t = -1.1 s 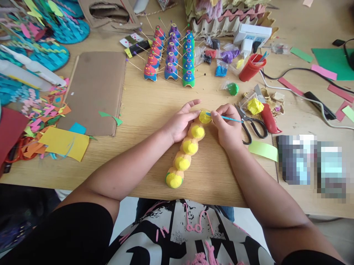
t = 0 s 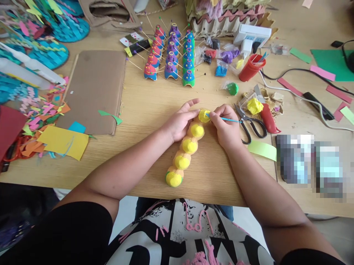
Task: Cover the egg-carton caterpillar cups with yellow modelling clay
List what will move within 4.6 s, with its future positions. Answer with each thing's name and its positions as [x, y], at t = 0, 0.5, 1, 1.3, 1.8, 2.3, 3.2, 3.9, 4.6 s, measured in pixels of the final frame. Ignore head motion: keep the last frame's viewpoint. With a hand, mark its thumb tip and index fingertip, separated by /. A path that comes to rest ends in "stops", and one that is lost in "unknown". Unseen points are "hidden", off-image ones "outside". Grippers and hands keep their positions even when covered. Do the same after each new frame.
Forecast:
thin blue sculpting tool: [223, 119] [224, 118] [223, 121] [219, 123] [219, 122] [223, 119] [226, 119] [227, 116] [231, 113]
right hand: [208, 110]/[217, 119] [214, 109]/[219, 119] [211, 113]/[218, 121] [203, 115]/[213, 124] [206, 115]/[216, 124] [209, 112]/[217, 120] [215, 109]/[220, 119] [217, 107]/[223, 115] [225, 102]/[225, 112]

